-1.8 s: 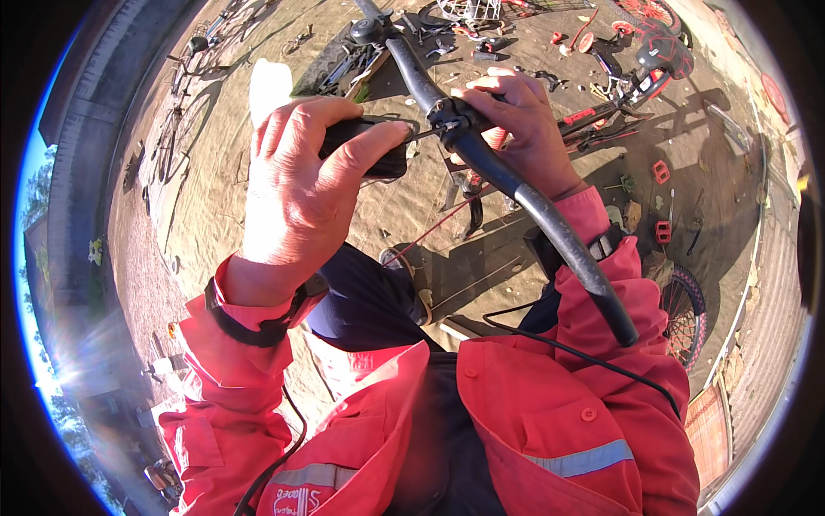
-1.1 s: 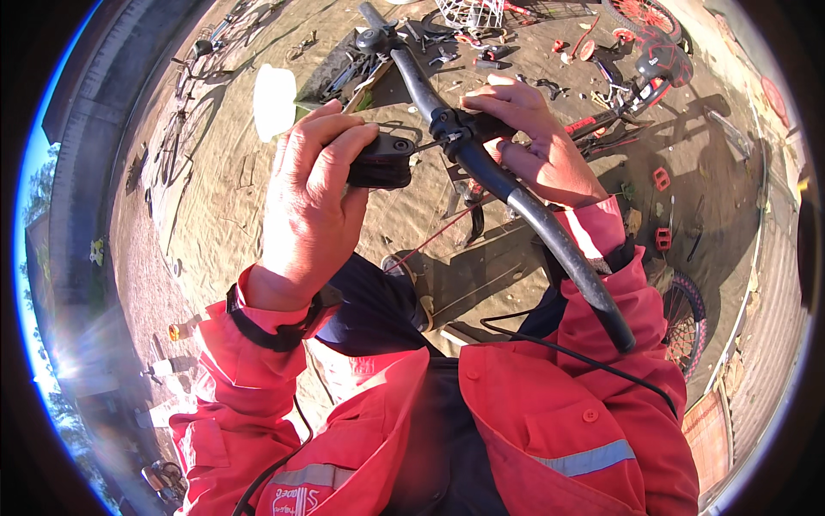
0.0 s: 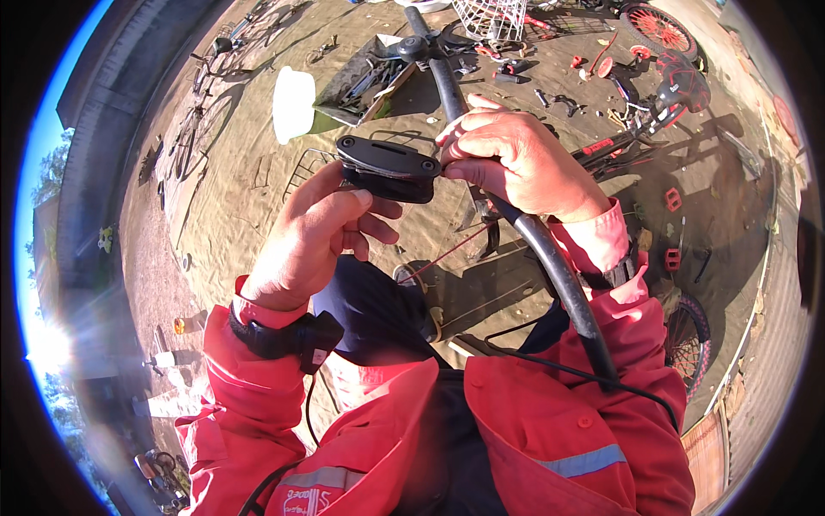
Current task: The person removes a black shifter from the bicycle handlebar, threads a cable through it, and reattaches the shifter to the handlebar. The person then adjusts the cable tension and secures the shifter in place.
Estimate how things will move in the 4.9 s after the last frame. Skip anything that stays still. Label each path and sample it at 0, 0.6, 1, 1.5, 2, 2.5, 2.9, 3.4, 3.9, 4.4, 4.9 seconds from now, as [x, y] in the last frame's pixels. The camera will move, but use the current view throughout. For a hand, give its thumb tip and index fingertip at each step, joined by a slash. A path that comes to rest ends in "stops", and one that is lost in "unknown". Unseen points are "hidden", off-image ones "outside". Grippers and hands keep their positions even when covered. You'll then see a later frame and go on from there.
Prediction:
black folding multi-tool: [388, 169] [393, 192] [406, 205] [390, 165] [388, 163] [396, 190] [411, 186] [402, 154] [410, 163] [415, 195] [414, 193]
left hand: [363, 175]/[377, 166] [367, 212]/[363, 148] [367, 194]/[402, 212] [379, 178]/[374, 132] [347, 172]/[346, 110] [377, 219]/[371, 162] [407, 234]/[406, 201] [359, 146]/[384, 119] [399, 181]/[387, 107] [365, 198]/[424, 189] [378, 172]/[435, 176]
right hand: [452, 174]/[452, 162] [451, 173]/[451, 159] [455, 171]/[455, 156] [451, 174]/[448, 160] [447, 172]/[455, 161] [448, 167]/[455, 156] [455, 165]/[453, 151] [449, 167]/[452, 154] [449, 170]/[447, 157] [454, 163]/[449, 149] [450, 168]/[443, 148]

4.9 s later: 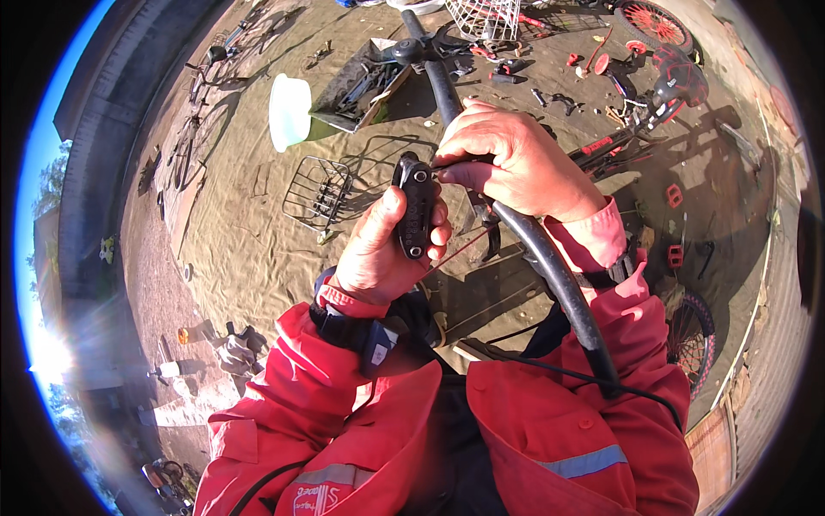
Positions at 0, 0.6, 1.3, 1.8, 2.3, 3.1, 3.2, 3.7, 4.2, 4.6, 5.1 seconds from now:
black folding multi-tool: [414, 205] [416, 205] [423, 205] [407, 167] [418, 191] [400, 156] [403, 152] [412, 192] [411, 191] [407, 153] [411, 186]
left hand: [376, 186]/[435, 186] [372, 196]/[431, 183] [392, 219]/[427, 191] [357, 152]/[374, 123] [417, 211]/[369, 111] [351, 131]/[379, 113] [351, 132]/[368, 95] [372, 206]/[389, 201] [378, 193]/[413, 208] [333, 127]/[354, 103] [360, 200]/[397, 201]

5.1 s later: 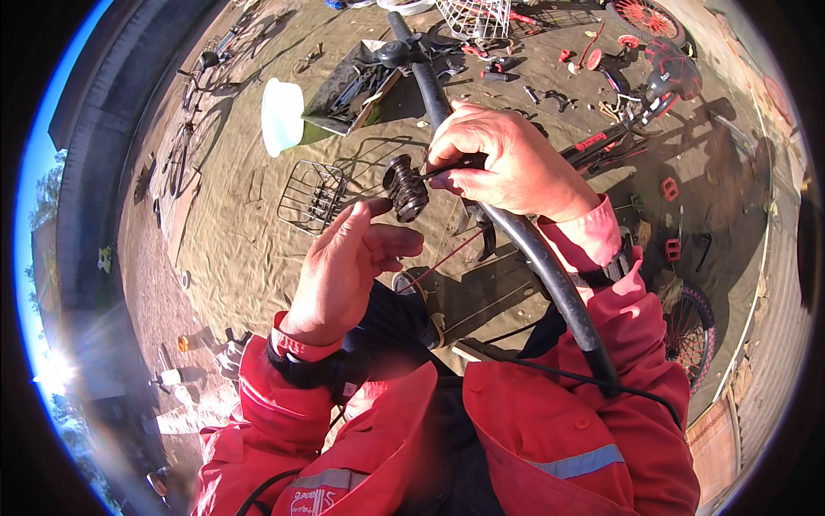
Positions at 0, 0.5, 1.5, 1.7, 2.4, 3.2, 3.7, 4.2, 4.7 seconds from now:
black folding multi-tool: [405, 188] [423, 199] [404, 178] [409, 189] [425, 206] [486, 158] stops
black bicycle handlebar with bell: [463, 169] [463, 168] [462, 169] [462, 168] [462, 169] [456, 152] [473, 169] [450, 168] [429, 144]
left hand: [352, 206]/[389, 206] [287, 155]/[320, 116] [324, 179]/[350, 173] [353, 199]/[385, 199] [313, 176]/[341, 160] [370, 189]/[375, 187] [446, 179]/[447, 168] [461, 190]/[474, 178] [468, 187]/[479, 176]
right hand: [454, 178]/[443, 161] [446, 184]/[443, 167] [448, 182]/[447, 167] [445, 182]/[445, 164] [448, 185]/[450, 171] [457, 159]/[442, 143] [466, 221]/[469, 125] [448, 199]/[450, 156] [442, 165]/[437, 139]

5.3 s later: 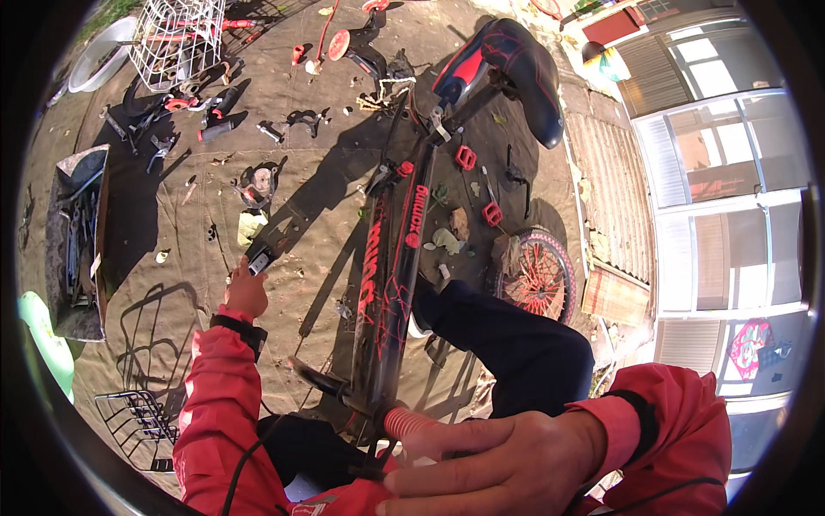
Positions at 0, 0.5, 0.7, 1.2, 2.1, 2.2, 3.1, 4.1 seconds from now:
black folding multi-tool: [259, 262] [253, 265] [251, 270] [231, 330] outside outside outside outside
black bicycle handlebar with bell: hidden hidden hidden outside [430, 509] [431, 511] [431, 508] [424, 510]
left hand: [257, 291]/[264, 276] [264, 292]/[267, 275] [266, 296]/[265, 279] [228, 329]/[228, 316] outside outside outside outside
right hand: outside outside outside outside outside/[426, 501] outside/[427, 505] [453, 486]/[443, 505] [439, 494]/[433, 506]

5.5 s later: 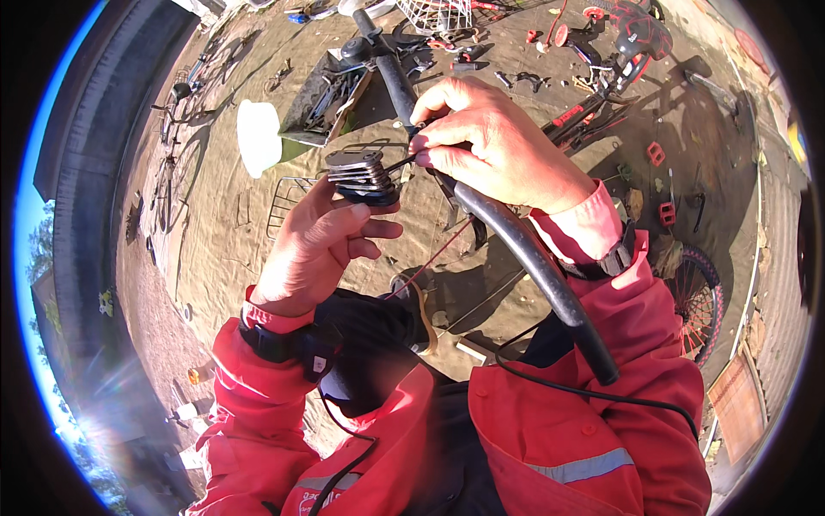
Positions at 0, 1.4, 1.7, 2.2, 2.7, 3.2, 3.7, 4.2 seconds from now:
black folding multi-tool: [362, 178] [373, 192] [361, 163] [363, 180] [372, 188] [363, 172] [366, 173] [376, 194]
left hand: [355, 197]/[361, 165] [335, 187]/[387, 193] [316, 128]/[352, 124] [398, 218]/[342, 112] [363, 211]/[372, 187] [320, 140]/[357, 140] [393, 210]/[353, 111] [382, 240]/[376, 204]

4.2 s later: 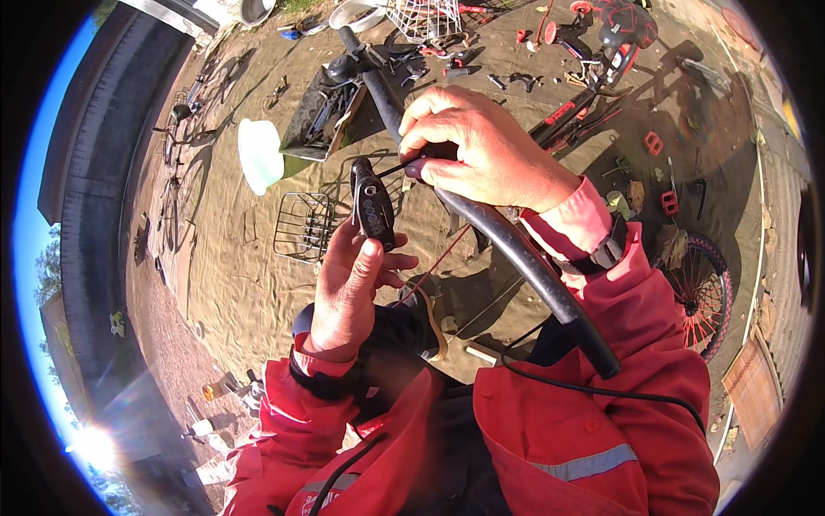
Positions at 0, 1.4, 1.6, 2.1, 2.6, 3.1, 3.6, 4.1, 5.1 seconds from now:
black folding multi-tool: [373, 205] [360, 197] [370, 203] [370, 196] [372, 205] [373, 210] [373, 215] [337, 219] [342, 288]
black bicycle handlebar with bell: [418, 156] [417, 155] [416, 156] [419, 156] [419, 155] [419, 154] [418, 153] [419, 154] [448, 162]
left hand: [380, 250]/[374, 216] [376, 226]/[340, 165] [399, 239]/[359, 179] [396, 229]/[351, 160] [409, 258]/[352, 162] [402, 256]/[349, 158] [394, 256]/[354, 162] [375, 266]/[310, 158] [351, 295]/[332, 279]
right hand: [418, 167]/[415, 152] [415, 175]/[417, 159] [424, 169]/[416, 151] [448, 160]/[434, 134] [446, 154]/[441, 140] [447, 158]/[436, 140] [447, 158]/[434, 136] [449, 154]/[438, 141] [455, 181]/[458, 120]

